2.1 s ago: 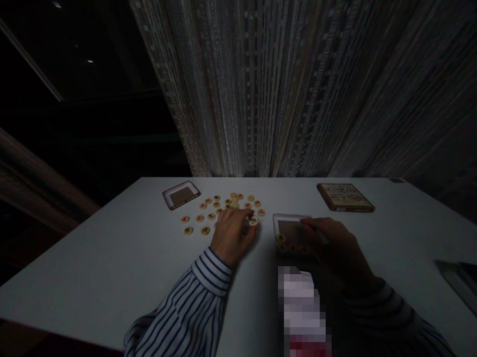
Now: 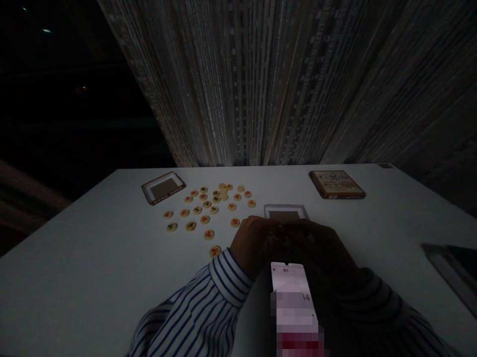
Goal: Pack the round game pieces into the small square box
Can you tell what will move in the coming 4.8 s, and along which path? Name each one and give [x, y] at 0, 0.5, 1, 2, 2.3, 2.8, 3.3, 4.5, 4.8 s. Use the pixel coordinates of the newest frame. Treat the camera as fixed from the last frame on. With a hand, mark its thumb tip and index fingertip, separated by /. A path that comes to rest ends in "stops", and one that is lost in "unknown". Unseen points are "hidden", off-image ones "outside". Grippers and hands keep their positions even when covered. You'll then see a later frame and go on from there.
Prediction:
left hand: [278, 239]/[282, 228] [272, 233]/[276, 224] [274, 228]/[277, 225] [274, 227]/[277, 226] [266, 224]/[271, 223] [263, 227]/[266, 223] stops

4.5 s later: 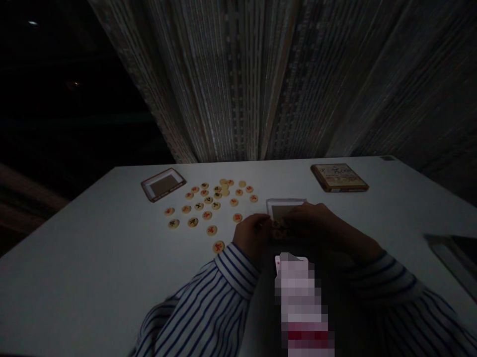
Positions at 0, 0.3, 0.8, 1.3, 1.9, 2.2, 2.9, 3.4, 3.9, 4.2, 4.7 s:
left hand: [268, 222]/[269, 219] [268, 223]/[270, 220] [268, 223]/[270, 219] [268, 223]/[270, 219] [266, 224]/[268, 218] [268, 227]/[269, 219] [266, 228]/[268, 218] [260, 222]/[262, 214] [238, 224]/[240, 221] [223, 197]/[224, 195] [216, 206]/[215, 198]
right hand: [292, 223]/[288, 225] [293, 224]/[289, 227] [293, 223]/[289, 226] [293, 224]/[286, 226] [311, 208]/[308, 207] [313, 211]/[309, 209] [313, 211]/[308, 208] [315, 205]/[310, 208] [304, 201]/[299, 201] [286, 184]/[281, 185] [246, 186]/[245, 188]

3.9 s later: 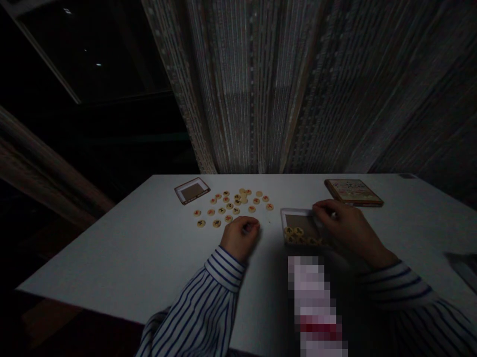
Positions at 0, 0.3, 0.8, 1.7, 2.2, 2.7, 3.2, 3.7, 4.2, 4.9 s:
round wooden game piece with dark character: [236, 211] hidden hidden [236, 211] [239, 204] [244, 202] [254, 201] [272, 204] [290, 204] [294, 219]
left hand: [257, 226]/[258, 224] [246, 202]/[245, 201] [237, 211]/[236, 204] [237, 213]/[235, 208] [238, 208]/[236, 198] [245, 206]/[242, 197] [253, 207]/[251, 197] [271, 210]/[270, 199] [290, 208]/[289, 196] [293, 225]/[291, 213]
right hand: [316, 210]/[312, 210] [300, 193]/[295, 195] [265, 194]/[264, 196] [259, 200]/[259, 203] [260, 200]/[261, 202] [267, 199]/[266, 201] [290, 205]/[287, 208] [308, 208]/[303, 209] [316, 210]/[312, 211] [309, 217]/[305, 219]

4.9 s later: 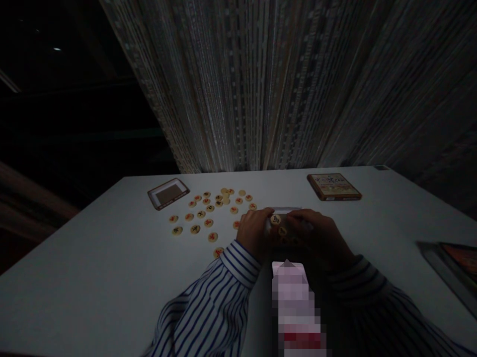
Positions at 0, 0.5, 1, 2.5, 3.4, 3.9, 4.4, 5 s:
round wooden game piece with dark character: [276, 219] [279, 222] [280, 224] [280, 222] [285, 220] [290, 219] [291, 220] [291, 225]
left hand: [275, 225]/[273, 212] [279, 227]/[278, 216] [282, 230]/[280, 219] [275, 221]/[277, 218] [264, 220]/[264, 215] [265, 226]/[264, 219] stops
right hand: [290, 218]/[287, 219] [287, 223]/[281, 221] [287, 224]/[284, 222] [284, 227]/[278, 219] [288, 226]/[284, 218] [293, 224]/[290, 216] [294, 224]/[289, 217] [295, 229]/[289, 222]

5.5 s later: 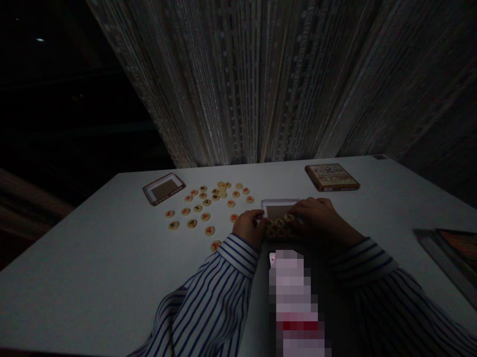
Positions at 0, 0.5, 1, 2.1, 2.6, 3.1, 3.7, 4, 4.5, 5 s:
right hand: [292, 221]/[287, 215] [292, 223]/[287, 215] [293, 222]/[286, 219] [295, 223]/[286, 221] [296, 225]/[287, 223] [296, 225]/[286, 223] [298, 222]/[288, 218] [306, 205]/[302, 204] [303, 210]/[300, 204] [303, 205]/[303, 208]

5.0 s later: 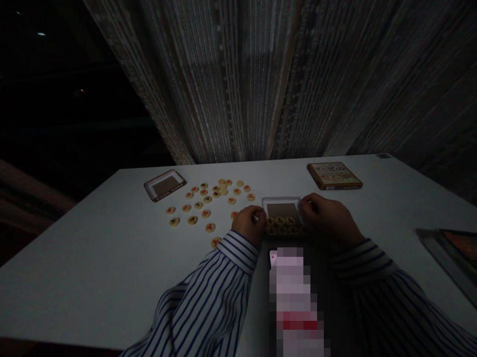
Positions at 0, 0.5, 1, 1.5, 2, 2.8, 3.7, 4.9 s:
left hand: [261, 215]/[263, 213] [261, 214]/[264, 216] [260, 214]/[263, 211] [260, 214]/[263, 212] [267, 214]/[266, 210] [211, 197]/[213, 197] [193, 221]/[196, 210] [190, 218]/[190, 202]
right hand: [303, 203]/[303, 206] [303, 203]/[303, 206] [303, 203]/[303, 206] [303, 203]/[303, 206] [298, 201]/[299, 188] [296, 203]/[293, 199] [221, 205]/[221, 204] [226, 206]/[227, 205]

